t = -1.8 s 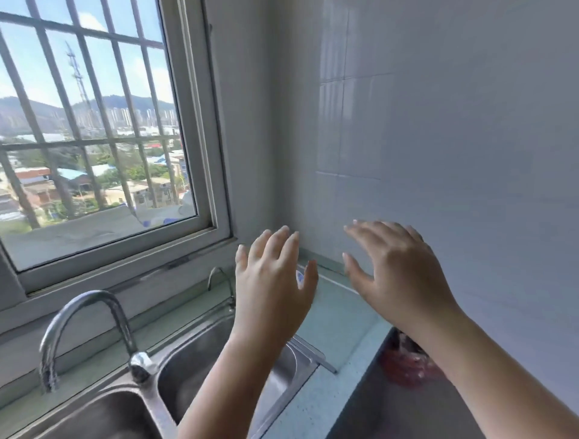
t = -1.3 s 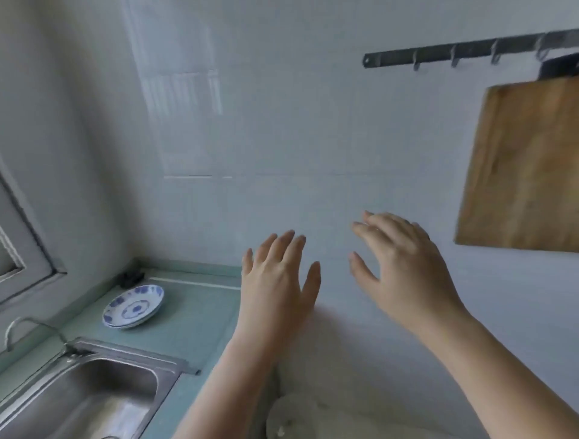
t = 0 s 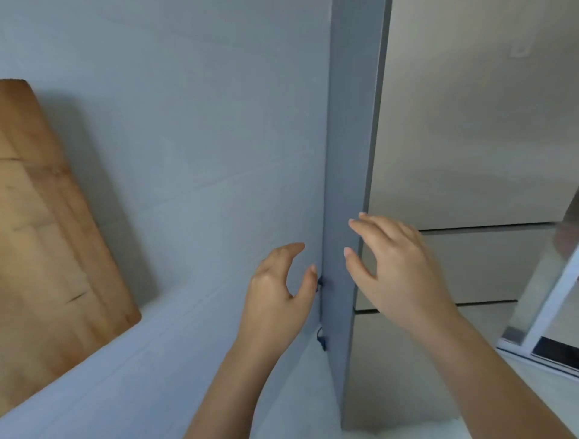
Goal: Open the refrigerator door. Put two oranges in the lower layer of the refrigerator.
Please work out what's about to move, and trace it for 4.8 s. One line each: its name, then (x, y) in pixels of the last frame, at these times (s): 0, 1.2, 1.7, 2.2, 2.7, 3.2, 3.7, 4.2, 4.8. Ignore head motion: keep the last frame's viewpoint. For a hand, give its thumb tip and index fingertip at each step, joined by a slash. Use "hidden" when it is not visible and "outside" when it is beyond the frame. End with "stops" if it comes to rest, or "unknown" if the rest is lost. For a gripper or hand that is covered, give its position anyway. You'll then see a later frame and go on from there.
beige upper refrigerator door: (479, 113) (452, 119) (449, 117) (456, 139) (556, 154) outside outside outside outside
left hand: (312, 265)/(307, 240) (376, 185)/(371, 175) (378, 187)/(373, 177) (415, 216)/(412, 192) (521, 254)/(536, 233) outside outside outside outside
right hand: (352, 245)/(356, 226) (395, 194)/(395, 188) (398, 201)/(401, 194) (422, 230)/(430, 215) (553, 278)/(575, 259) outside outside outside outside

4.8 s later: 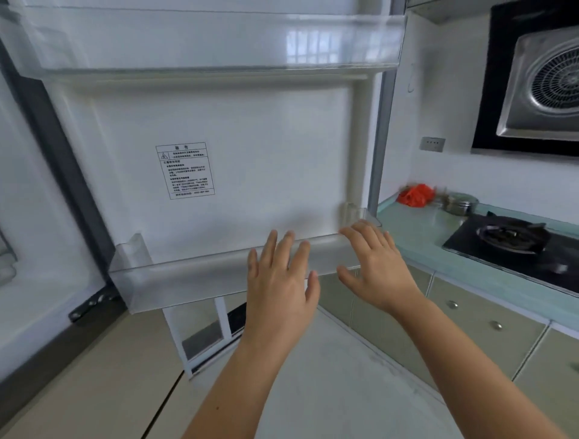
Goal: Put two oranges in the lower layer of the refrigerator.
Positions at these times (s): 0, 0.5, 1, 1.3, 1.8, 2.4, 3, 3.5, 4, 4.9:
beige upper refrigerator door: (235, 127) (232, 141) (202, 184) stops
left hand: (310, 271)/(301, 251) (328, 250)/(324, 233) (525, 297)/(522, 272) outside unknown
right hand: (337, 265)/(341, 236) (337, 247)/(338, 215) (557, 301)/(565, 279) outside unknown

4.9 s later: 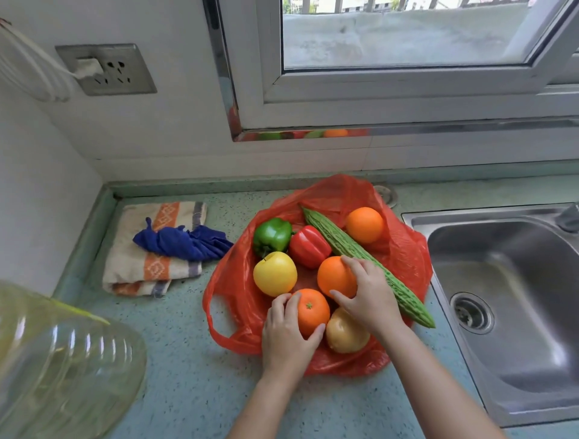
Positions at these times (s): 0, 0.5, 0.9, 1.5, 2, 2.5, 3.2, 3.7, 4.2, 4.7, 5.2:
small orange with green stem: (309, 311) (309, 311) (312, 295) (557, 395) hidden hidden hidden hidden hidden hidden hidden
larger orange: (337, 277) (339, 277) (357, 265) outside hidden hidden hidden hidden hidden hidden hidden
left hand: (324, 324)/(299, 290) (327, 324)/(298, 283) (332, 315)/(301, 267) outside/(555, 349) unknown
right hand: (330, 289)/(343, 252) (328, 291)/(344, 251) (344, 283)/(368, 238) outside unknown

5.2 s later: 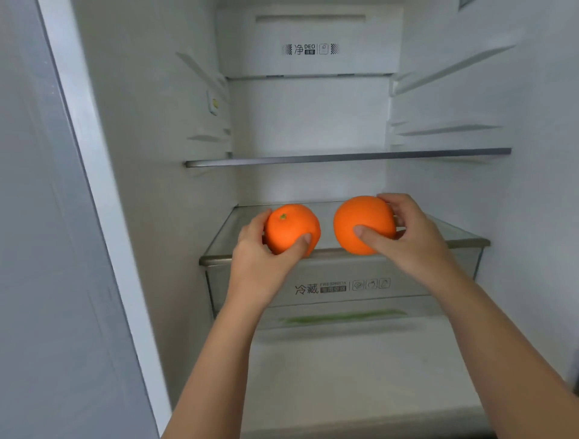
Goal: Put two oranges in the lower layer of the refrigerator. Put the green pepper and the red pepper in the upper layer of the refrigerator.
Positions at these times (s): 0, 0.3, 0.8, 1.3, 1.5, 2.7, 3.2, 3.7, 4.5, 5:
small orange with green stem: (292, 231) (289, 208) (289, 208) (290, 208) (289, 209) (289, 209) hidden hidden hidden hidden
larger orange: (365, 225) (339, 204) (326, 203) (326, 203) (318, 207) (318, 207) hidden hidden hidden hidden
left hand: (306, 234)/(274, 204) (301, 211)/(277, 183) (297, 209)/(283, 189) (296, 208)/(284, 185) (292, 205)/(277, 179) (124, 421)/(101, 389) unknown
right hand: (355, 228)/(373, 191) (331, 205)/(333, 174) (317, 203)/(318, 178) (318, 201)/(320, 177) (322, 201)/(329, 174) (180, 362)/(171, 330) unknown

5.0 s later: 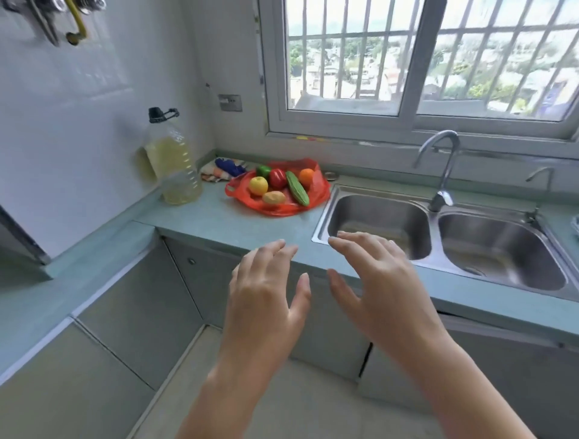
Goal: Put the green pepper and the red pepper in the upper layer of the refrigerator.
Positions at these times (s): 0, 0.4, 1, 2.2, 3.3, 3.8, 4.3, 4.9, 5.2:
green bell pepper: (263, 171) (263, 171) (263, 171) (266, 169) (263, 154) (293, 152) (355, 182) (527, 434) outside
red bell pepper: (278, 178) (278, 178) (278, 178) (277, 175) (281, 163) (308, 154) (370, 189) outside hidden
left hand: (305, 275)/(296, 247) (243, 218)/(242, 207) (256, 157)/(255, 153) (265, 170)/(263, 165) (265, 158)/(260, 146) (292, 156)/(296, 141) (347, 189)/(362, 163) outside outside
right hand: (334, 267)/(333, 242) (262, 208)/(266, 198) (270, 159)/(273, 154) (273, 172)/(282, 167) (273, 163)/(286, 153) (296, 153)/(315, 143) (352, 183)/(383, 175) outside unknown

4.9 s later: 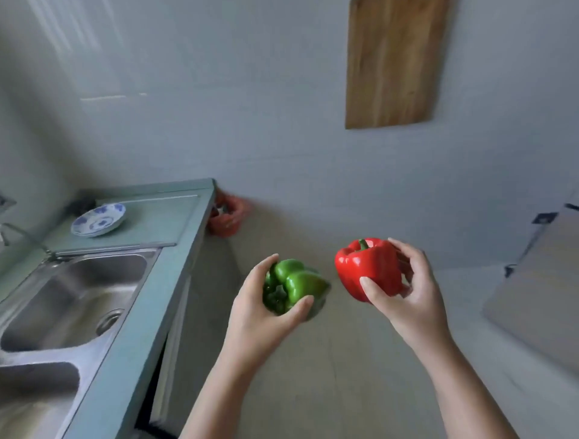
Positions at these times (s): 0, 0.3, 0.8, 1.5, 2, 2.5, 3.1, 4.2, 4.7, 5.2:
green bell pepper: (295, 289) (373, 227) (439, 145) outside outside outside outside outside outside outside
red bell pepper: (369, 269) (432, 219) (483, 137) outside outside outside outside outside outside outside
left hand: (314, 303)/(285, 254) (382, 244)/(365, 208) (447, 165)/(440, 143) outside outside outside outside outside outside outside
right hand: (361, 285)/(382, 241) (422, 238)/(447, 208) (474, 159)/(508, 136) outside outside outside outside outside outside outside

